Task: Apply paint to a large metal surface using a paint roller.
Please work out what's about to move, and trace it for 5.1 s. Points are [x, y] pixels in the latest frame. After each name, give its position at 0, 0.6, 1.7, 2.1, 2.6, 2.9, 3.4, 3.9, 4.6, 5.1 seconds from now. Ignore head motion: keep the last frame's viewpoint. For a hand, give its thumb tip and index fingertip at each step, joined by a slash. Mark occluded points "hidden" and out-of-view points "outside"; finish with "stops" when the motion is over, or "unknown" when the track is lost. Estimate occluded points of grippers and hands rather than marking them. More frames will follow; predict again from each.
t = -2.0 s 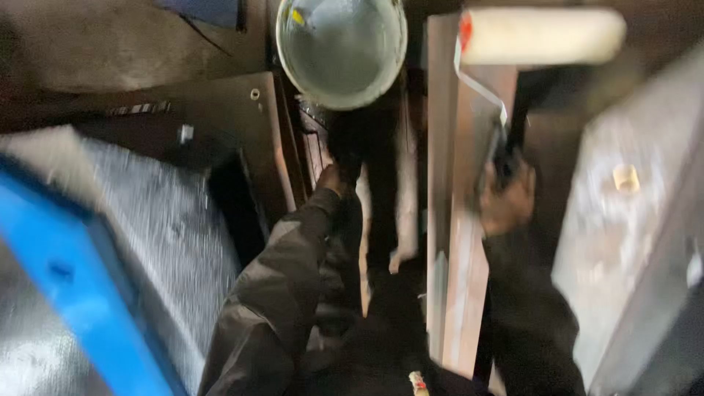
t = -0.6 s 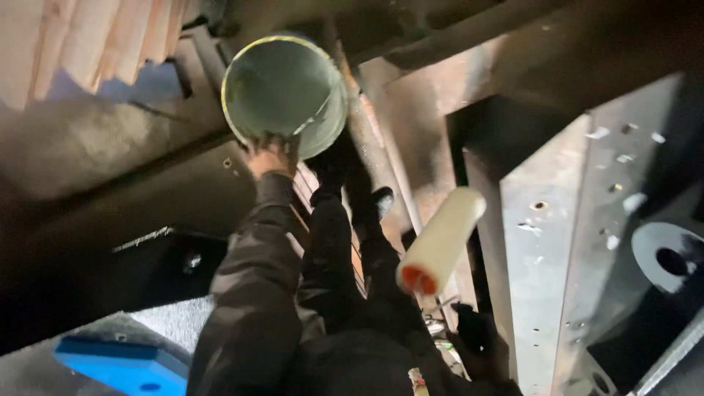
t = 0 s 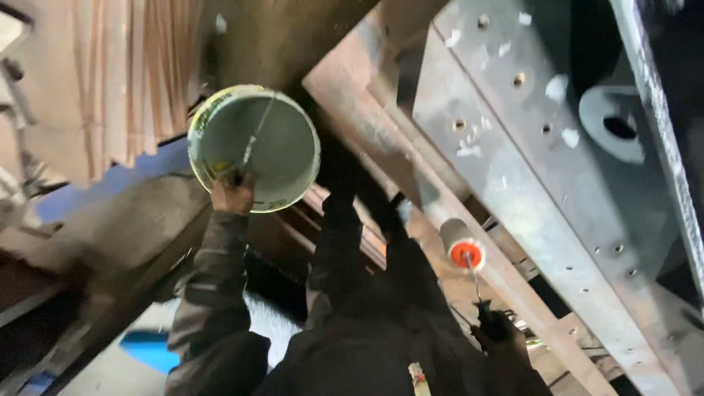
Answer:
blue paint bucket with wire handle: [254, 148] [252, 366] [145, 285] [124, 268] [217, 218] [244, 165] [286, 126] outside outside outside
large paint roller with black handle: [465, 253] [473, 268] [515, 252] [458, 203] [611, 253] outside outside outside outside outside
left hand: [256, 178]/[245, 178] [140, 257]/[162, 260] unknown
right hand: [470, 344]/[477, 333] [475, 344]/[481, 329] [495, 340]/[498, 319] [436, 309]/[440, 291] outside outside outside outside outside outside

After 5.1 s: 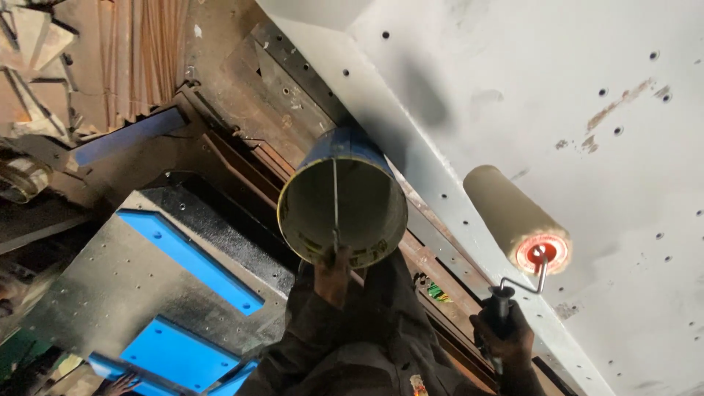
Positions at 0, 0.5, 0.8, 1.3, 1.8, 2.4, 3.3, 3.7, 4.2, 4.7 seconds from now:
blue paint bucket with wire handle: [342, 202] [345, 192] [346, 195] [349, 195] [357, 216] [356, 189] [359, 191] [350, 201] [337, 203] [319, 195]
large paint roller with black handle: [519, 229] [540, 212] [527, 204] [524, 200] [523, 184] [510, 190] [432, 235] [555, 91] [440, 154] [440, 154]
small yellow-handled paint roller: [221, 188] [221, 188] [221, 188] [221, 188] [221, 188] [221, 188] [221, 188] [221, 188] [221, 188] [262, 192]
left hand: [342, 254]/[348, 247] [361, 263]/[357, 262] [350, 266]/[347, 271] [310, 242]/[308, 233] [292, 266]/[290, 259] [305, 260]/[299, 243] [310, 254]/[303, 246] [298, 257]/[300, 248] [295, 258]/[297, 250] [290, 250]/[292, 243]
right hand: [475, 317]/[487, 301] [478, 309]/[497, 288] [471, 302]/[492, 278] [481, 303]/[495, 284] [487, 294]/[501, 275] [487, 298]/[497, 279] [487, 309]/[485, 290] [586, 184]/[603, 172] [367, 194]/[376, 193] [382, 160]/[385, 156]

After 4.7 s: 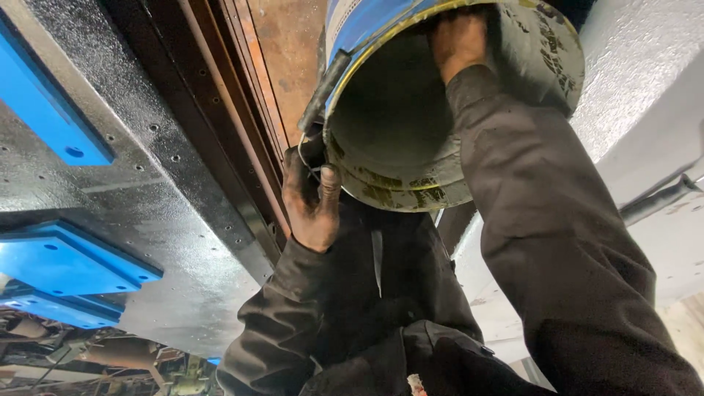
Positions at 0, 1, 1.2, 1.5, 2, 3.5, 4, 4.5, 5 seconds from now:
blue paint bucket with wire handle: [445, 93] [444, 95] [448, 108] [438, 121] [437, 137] [445, 116] [476, 103] [456, 90] [420, 43]
large paint roller with black handle: [676, 189] [676, 189] [676, 189] [676, 189] [676, 189] [676, 189] [676, 189] [676, 189] outside
small yellow-handled paint roller: [444, 65] [407, 101] [395, 132] [412, 170] [420, 208] [399, 94] [377, 78] [344, 67] [344, 67]
left hand: [335, 169]/[322, 140] [323, 163]/[319, 139] [328, 167]/[324, 144] [318, 164]/[317, 136] [329, 173]/[324, 142] [312, 163]/[304, 130] [325, 161]/[296, 124] [305, 156]/[279, 136] [286, 127]/[277, 90]
right hand: [443, 39]/[449, 36] [424, 96]/[425, 94] [393, 133]/[401, 117] [425, 213]/[441, 204] [433, 260]/[446, 255] [399, 146]/[408, 127] [378, 80]/[383, 85] [503, 178]/[502, 168] [645, 189]/[681, 195]

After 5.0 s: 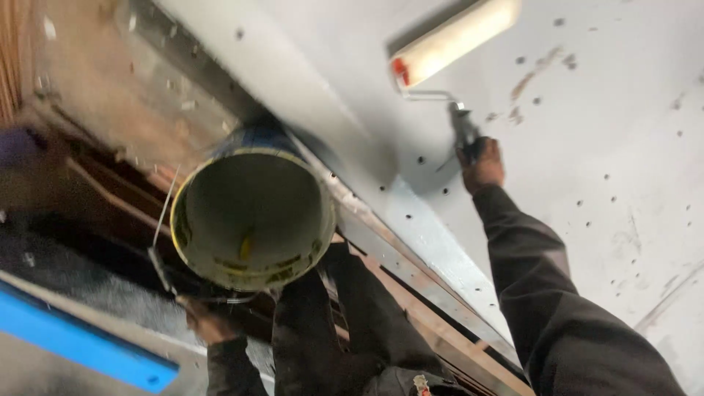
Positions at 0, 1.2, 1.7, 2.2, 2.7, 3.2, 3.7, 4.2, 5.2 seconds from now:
blue paint bucket with wire handle: [253, 212] [198, 211] [192, 216] [186, 219] [200, 215] [206, 215] [211, 228] [211, 224] [203, 218]
large paint roller with black handle: [451, 57] [203, 188] [206, 182] [201, 191] [215, 179] [190, 201] [210, 239] [207, 220] [224, 206]
left hand: [202, 323]/[177, 310] [141, 309]/[170, 306] [135, 313]/[167, 312] [118, 318]/[148, 298] [130, 317]/[164, 302] [136, 319]/[167, 307] [133, 326]/[159, 305] [141, 312]/[162, 299] [135, 315]/[150, 298]
right hand: [465, 157]/[488, 139] [235, 227]/[244, 209] [226, 204]/[237, 190] [231, 217]/[234, 202] [220, 198]/[231, 184] [253, 265]/[258, 236] [298, 275]/[301, 251] [311, 245]/[311, 225] [321, 260]/[321, 240]

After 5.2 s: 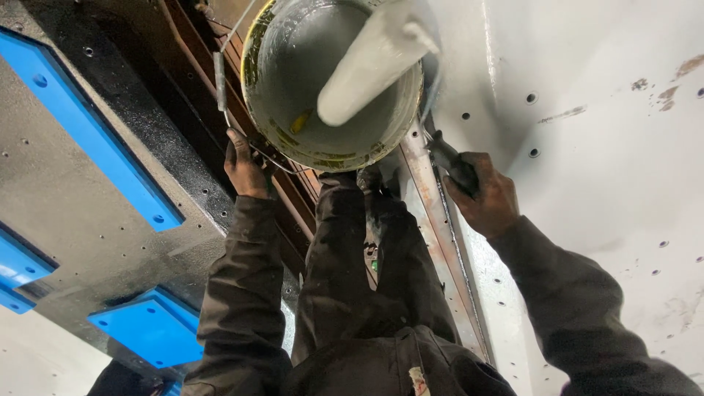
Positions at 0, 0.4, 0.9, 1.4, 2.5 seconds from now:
large paint roller with black handle: [380, 68] [343, 110] [360, 99] [373, 90] [364, 103]
left hand: [230, 135]/[240, 131] [233, 137]/[249, 134] [234, 140]/[249, 140] [270, 140]/[261, 127] [223, 118]/[244, 121]
right hand: [447, 182]/[461, 161] [429, 204]/[424, 190] [424, 193]/[422, 178] [437, 179]/[440, 172] [433, 187]/[438, 170]

